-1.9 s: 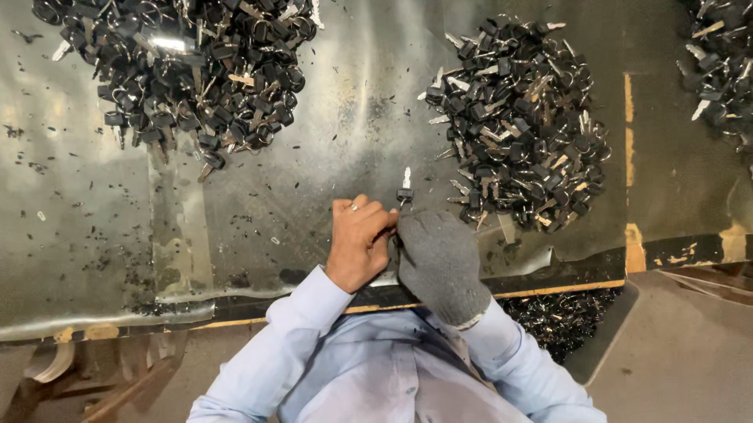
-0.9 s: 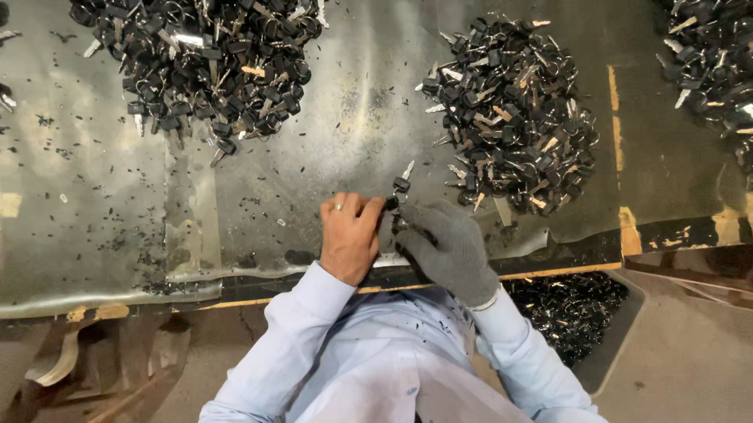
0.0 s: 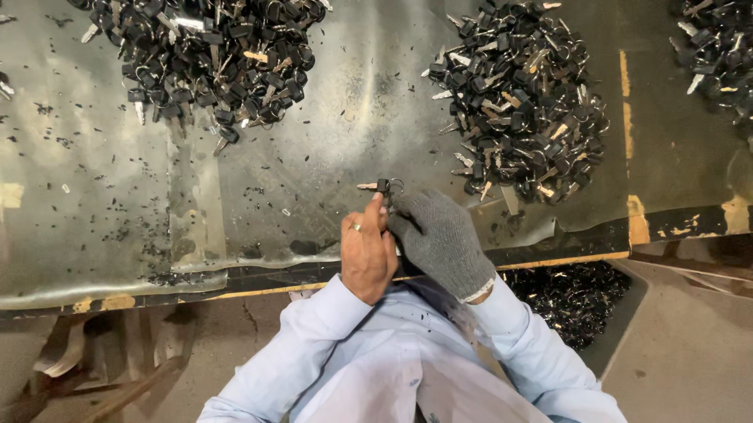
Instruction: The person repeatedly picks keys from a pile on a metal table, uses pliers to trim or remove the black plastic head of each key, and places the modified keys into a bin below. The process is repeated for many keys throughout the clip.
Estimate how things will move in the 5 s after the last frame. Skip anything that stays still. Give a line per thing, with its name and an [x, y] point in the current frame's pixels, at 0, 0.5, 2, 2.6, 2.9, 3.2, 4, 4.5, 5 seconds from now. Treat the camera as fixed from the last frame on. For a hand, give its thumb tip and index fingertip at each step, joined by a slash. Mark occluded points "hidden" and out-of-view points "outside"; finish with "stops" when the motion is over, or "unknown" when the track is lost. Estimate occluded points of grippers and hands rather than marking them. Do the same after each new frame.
tape-wrapped metal trimming tool: [407, 220] [479, 237] [417, 218] [412, 209] [420, 214] [416, 209] [457, 200] [424, 221] [414, 223]
left hand: [383, 234]/[377, 200] [424, 158]/[426, 113] [392, 213]/[398, 203] [396, 207]/[401, 187] [396, 208]/[397, 200] [392, 202]/[396, 190] [402, 216]/[412, 200] [395, 213]/[399, 202] [396, 215]/[402, 212]
right hand: [394, 218]/[397, 208] [481, 238]/[484, 197] [412, 217]/[411, 196] [406, 208]/[405, 189] [408, 212]/[409, 189] [409, 215]/[414, 185] [439, 209]/[460, 170] [414, 222]/[418, 196] [412, 221]/[411, 200]

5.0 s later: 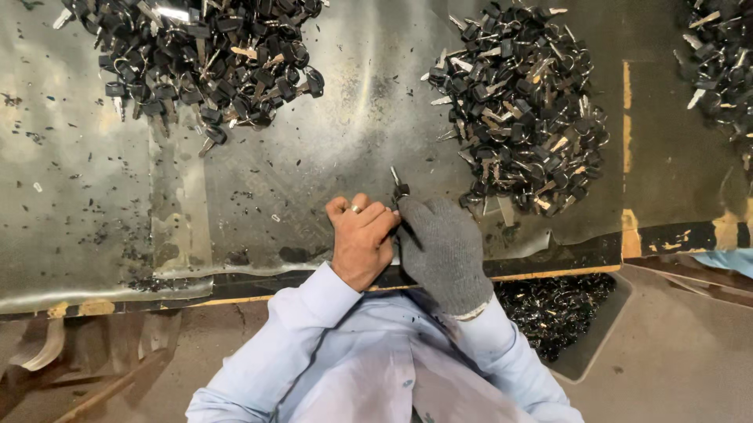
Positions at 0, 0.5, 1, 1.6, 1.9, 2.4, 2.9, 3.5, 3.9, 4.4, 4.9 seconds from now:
tape-wrapped metal trimming tool: [408, 230] [414, 229] [421, 241] [412, 232] [414, 236] [418, 228] [400, 249] [444, 250] [460, 244] [433, 255] [429, 248]
black-headed keys on a ring: [400, 195] [402, 193] [400, 191] [399, 194] [402, 198] [402, 199] [391, 201] [383, 194] [304, 111] stops
black-headed keys on a ring: hidden hidden hidden hidden hidden hidden hidden hidden hidden [399, 266] [410, 193]
left hand: [389, 220]/[396, 218] [390, 215]/[394, 207] [382, 206]/[377, 170] [384, 229]/[382, 191] [385, 225]/[380, 190] [390, 238]/[388, 205] [372, 228]/[372, 204] [348, 190]/[349, 170] [438, 72]/outside [406, 269]/[411, 254] [400, 213]/[401, 202]
right hand: [406, 228]/[405, 207] [405, 223]/[407, 206] [408, 237]/[416, 217] [400, 223]/[401, 210] [403, 227]/[407, 210] [404, 227]/[405, 215] [393, 247]/[396, 228] [452, 231]/[444, 206] [445, 253]/[456, 194] [417, 274]/[420, 233] [424, 242]/[434, 215]

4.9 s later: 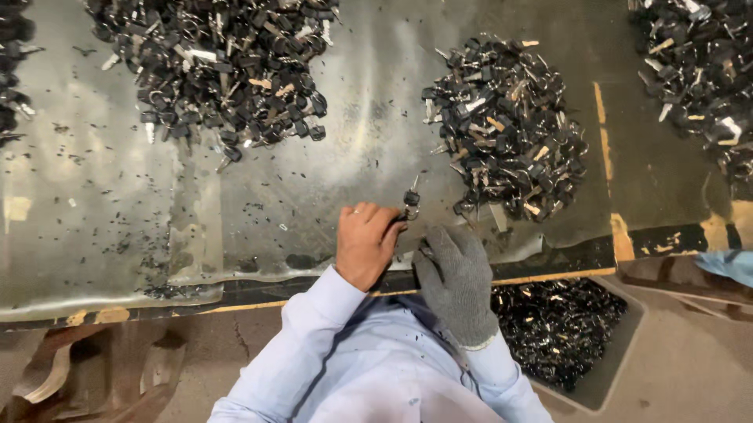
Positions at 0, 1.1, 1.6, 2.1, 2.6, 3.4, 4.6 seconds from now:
tape-wrapped metal trimming tool: [428, 255] [408, 240] [435, 264] [468, 209] [422, 240] [420, 241] [404, 233]
black-headed keys on a ring: [409, 207] [411, 207] [413, 244] [417, 210] [409, 216] [409, 213] [397, 203]
left hand: [400, 226]/[400, 215] [393, 231]/[400, 221] [399, 258]/[399, 208] [409, 233]/[417, 215] [388, 237]/[396, 226] [396, 232]/[398, 225] [390, 228]/[390, 222]
right hand: [423, 250]/[431, 223] [406, 230]/[409, 217] [418, 264]/[437, 222] [444, 217]/[476, 178] [415, 243]/[422, 218] [408, 238]/[410, 217] [400, 231]/[403, 221]

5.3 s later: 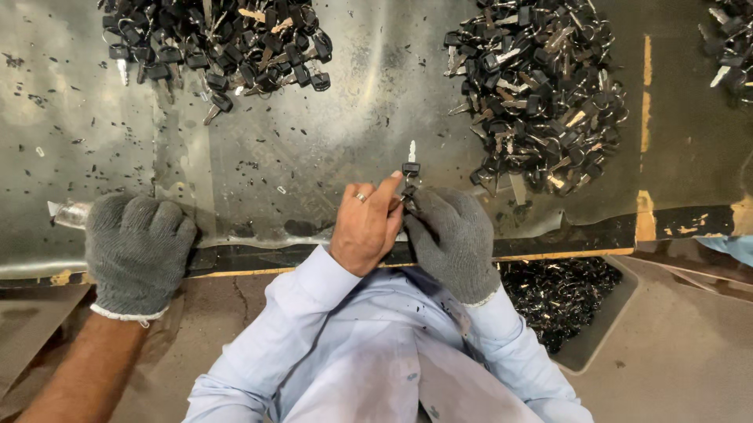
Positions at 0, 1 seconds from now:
tape-wrapped metal trimming tool: [420, 217] [407, 228]
left hand: [398, 202]/[396, 172] [390, 218]/[391, 193]
right hand: [415, 218]/[419, 194] [405, 224]/[405, 201]

